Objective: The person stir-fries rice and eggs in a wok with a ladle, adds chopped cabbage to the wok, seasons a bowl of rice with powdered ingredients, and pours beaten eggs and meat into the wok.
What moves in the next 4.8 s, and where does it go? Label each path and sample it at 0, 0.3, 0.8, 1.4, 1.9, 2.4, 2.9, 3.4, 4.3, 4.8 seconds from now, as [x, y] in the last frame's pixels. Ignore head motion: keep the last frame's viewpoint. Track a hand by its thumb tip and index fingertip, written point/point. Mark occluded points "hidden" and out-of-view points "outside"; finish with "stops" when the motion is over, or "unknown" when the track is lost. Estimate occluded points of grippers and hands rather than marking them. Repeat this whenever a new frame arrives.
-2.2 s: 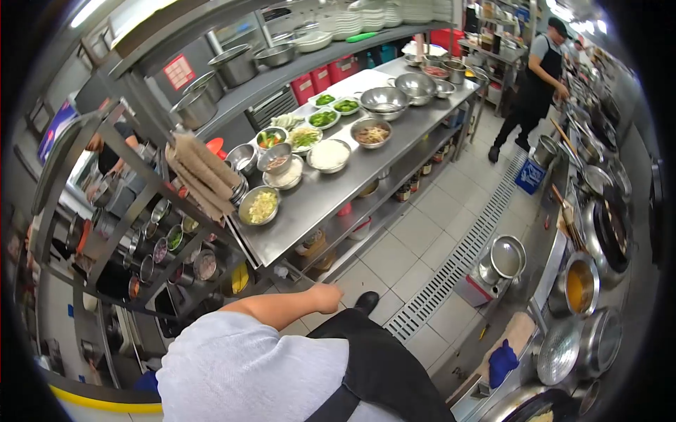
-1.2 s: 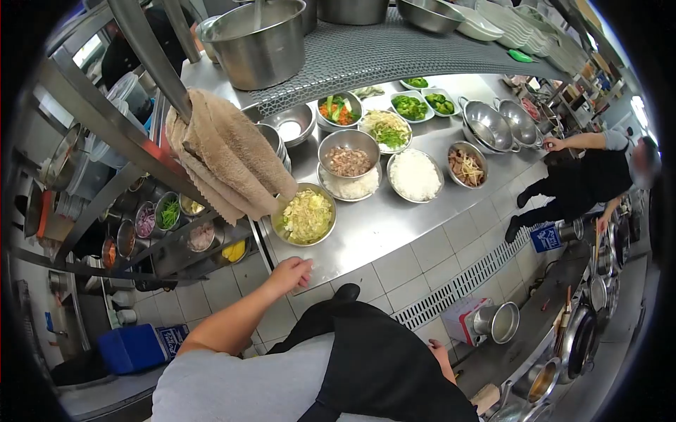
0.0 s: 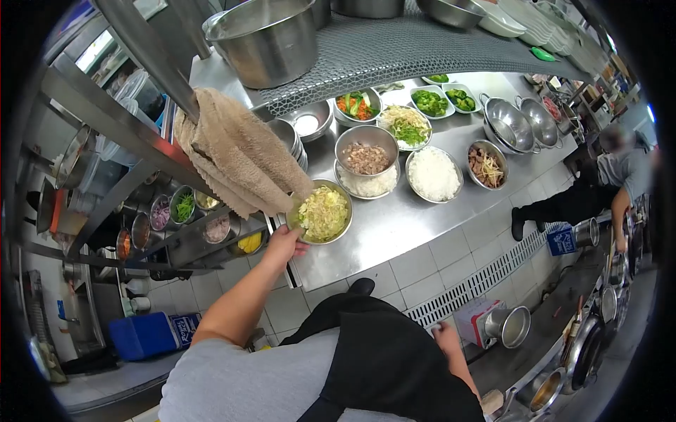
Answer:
steel bowl of chopped cabbage: [320, 212] [357, 248] [425, 269] [455, 267] [452, 282] [461, 272] [467, 311] [479, 387] outside outside
left hand: [297, 227]/[300, 229] [331, 256]/[334, 254] [405, 269]/[403, 272] [432, 263]/[433, 263] [432, 272]/[430, 275] [439, 265]/[441, 267] [455, 296]/[454, 298] [476, 373]/[474, 374] outside outside
right hand: [431, 329]/[438, 322] [402, 278]/[398, 259] [441, 271]/[440, 262] [486, 272]/[486, 260] [470, 287]/[474, 269] [462, 297]/[470, 266] [463, 326]/[470, 295] [468, 396]/[480, 377] outside outside

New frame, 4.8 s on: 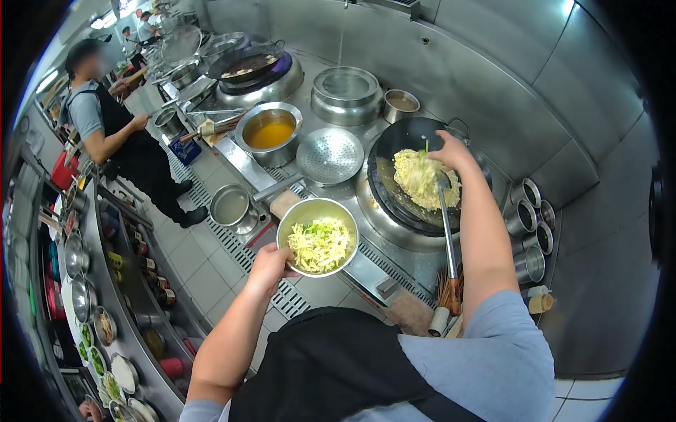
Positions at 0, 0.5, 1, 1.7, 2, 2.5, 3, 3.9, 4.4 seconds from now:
steel bowl of chopped cabbage: [318, 237] [263, 268] [196, 363] outside outside outside hidden hidden hidden
steel ladle with wooden handle: [447, 230] [447, 230] hidden hidden hidden [454, 234] [479, 218] [438, 197] [449, 194]
blue cloth: [316, 230] [316, 230] [316, 230] [316, 230] [316, 230] [316, 230] [328, 232] [321, 229] [321, 210]
left hand: [291, 252]/[294, 249] [242, 292]/[248, 285] [197, 388]/[200, 382] [203, 413]/[211, 414] [173, 370]/[184, 376] [255, 312]/[258, 319] [331, 240]/[325, 225] [319, 220]/[316, 220] [311, 198]/[331, 198]
right hand: [430, 153]/[437, 142] [430, 146]/[429, 135] [253, 308]/[244, 299] [220, 353]/[215, 344] [244, 322]/[239, 310] [454, 274]/[463, 244] [475, 255]/[483, 239] [435, 226]/[438, 217] [446, 214]/[455, 201]

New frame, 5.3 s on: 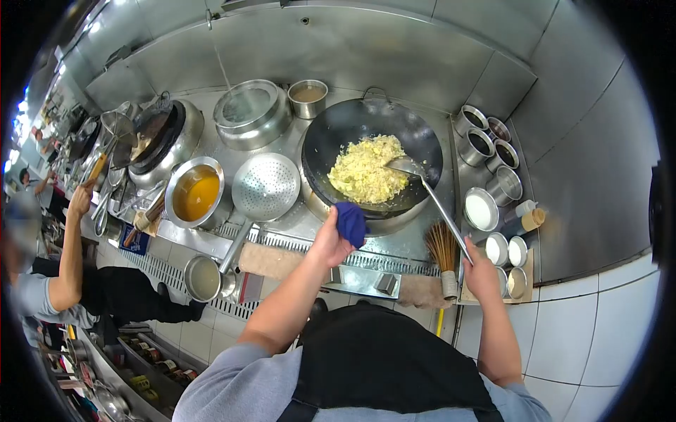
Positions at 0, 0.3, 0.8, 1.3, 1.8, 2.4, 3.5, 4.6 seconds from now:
steel ladle with wooden handle: [441, 209] [430, 225] [413, 204] [407, 214] [406, 232] [407, 199] [416, 130] [379, 132]
blue cloth: [350, 223] [363, 217] [342, 267] [345, 233] [360, 214] [338, 261] [344, 254] [313, 274]
black wok: [372, 156] [373, 154] [361, 179] [365, 170] [371, 155] [363, 174] [367, 154] [367, 154]
left hand: [335, 207]/[357, 211] [368, 205]/[370, 208] [349, 254]/[351, 248] [348, 229]/[349, 227] [363, 202]/[364, 204] [343, 250]/[346, 246] [348, 237]/[356, 242] [292, 257]/[329, 252]
right hand: [467, 262]/[469, 237] [465, 279]/[466, 253] [439, 257]/[442, 233] [437, 262]/[439, 237] [431, 284]/[437, 261] [431, 257]/[436, 234] [432, 75]/[443, 96] [385, 82]/[402, 99]

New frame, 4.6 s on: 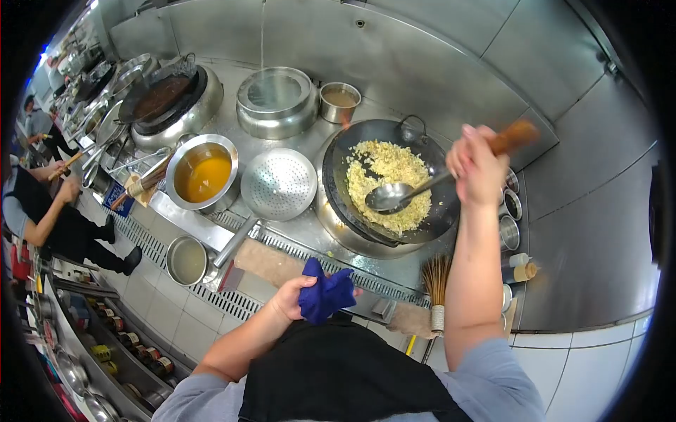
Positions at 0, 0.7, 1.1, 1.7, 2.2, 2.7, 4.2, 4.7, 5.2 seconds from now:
steel ladle with wooden handle: [441, 176] [483, 188] [482, 174] [460, 157] [446, 159] [480, 181] [457, 165] [441, 180] [440, 165]
blue cloth: [325, 292] [356, 262] [376, 245] [372, 241] [373, 275] [343, 303] [350, 269] [365, 244] [338, 283]
black wok: [394, 180] [394, 180] [400, 180] [401, 181] [397, 197] [386, 215] [396, 198] [398, 178] [396, 179]
left hand: [315, 275]/[350, 275] [354, 235]/[369, 248] [382, 225]/[385, 233] [379, 226]/[379, 230] [380, 263]/[379, 259] [359, 285]/[358, 280] [359, 261]/[357, 259] [371, 226]/[374, 237] [345, 270]/[352, 276]
right hand: [463, 131]/[473, 153] [516, 152]/[514, 166] [516, 149]/[514, 164] [493, 116]/[496, 131] [477, 109]/[478, 118] [517, 120]/[519, 141] [488, 113]/[488, 130] [477, 142]/[479, 158] [447, 119]/[454, 135]

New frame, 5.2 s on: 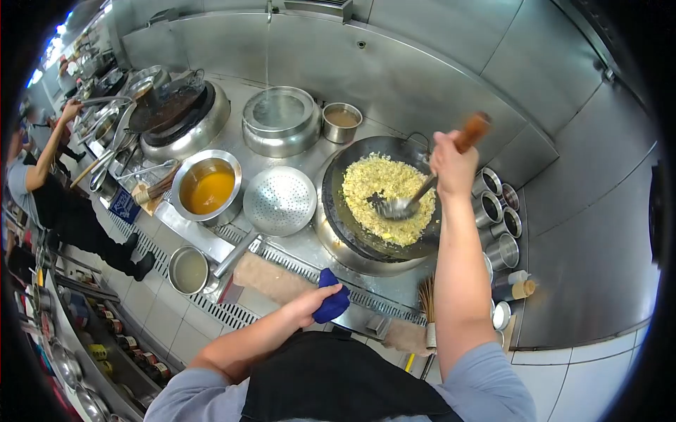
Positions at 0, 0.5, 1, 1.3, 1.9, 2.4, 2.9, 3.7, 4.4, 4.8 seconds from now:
steel ladle with wooden handle: [429, 184] [422, 171] [464, 201] [454, 204] [447, 181] [442, 199] [432, 218] [444, 205] [433, 201] [427, 190]
blue cloth: [332, 298] [330, 301] [335, 293] [350, 279] [363, 260] [365, 297] [361, 271] [357, 269] [366, 275] [345, 306]
black wok: [387, 196] [387, 196] [387, 196] [387, 196] [396, 197] [393, 218] [390, 213] [393, 215] [390, 197] [390, 197]
left hand: [339, 285]/[346, 292] [335, 289]/[342, 294] [342, 282]/[347, 288] [347, 255]/[363, 270] [370, 243]/[373, 253] [372, 280]/[373, 282] [366, 266]/[365, 266] [363, 265]/[364, 264] [375, 256]/[377, 267] [357, 294]/[360, 300]
right hand: [437, 138]/[443, 154] [453, 134]/[454, 151] [494, 160]/[496, 173] [498, 171]/[497, 186] [490, 154]/[488, 166] [470, 133]/[475, 143] [461, 168]/[467, 189] [478, 136]/[483, 154] [461, 165]/[465, 182] [437, 145]/[443, 163]

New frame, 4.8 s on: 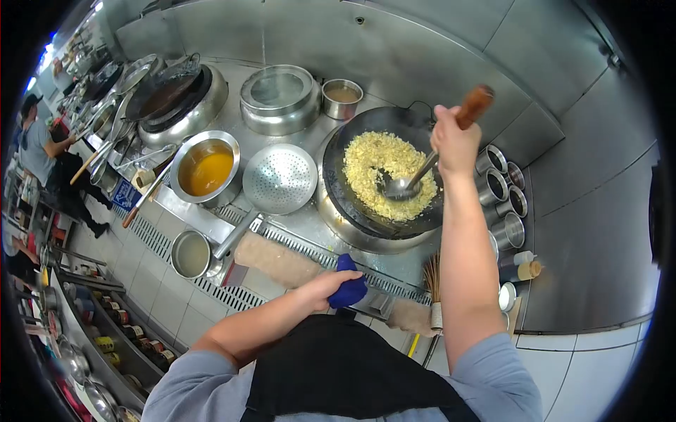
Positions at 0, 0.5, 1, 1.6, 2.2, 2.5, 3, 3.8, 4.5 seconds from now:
steel ladle with wooden handle: [430, 161] [429, 145] [458, 171] [454, 164] [443, 159] [441, 162] [438, 177] [433, 167] [447, 172]
blue cloth: [348, 284] [332, 289] [352, 269] [375, 239] [377, 241] [376, 247] [355, 256] [358, 248] [366, 256]
black wok: [389, 171] [389, 171] [389, 171] [402, 169] [404, 177] [401, 186] [389, 192] [394, 191] [401, 170]
left hand: [359, 272]/[362, 278] [342, 277]/[347, 282] [354, 249]/[363, 260] [377, 221]/[384, 234] [380, 239]/[378, 238] [379, 247]/[378, 247] [361, 252]/[360, 252] [363, 244]/[361, 245] [374, 242]/[373, 251]
right hand: [440, 114]/[446, 133] [468, 111]/[465, 125] [487, 138]/[488, 151] [498, 138]/[496, 153] [473, 108]/[478, 116] [475, 93]/[476, 109] [460, 130]/[464, 148] [466, 98]/[468, 113] [467, 129]/[471, 148]

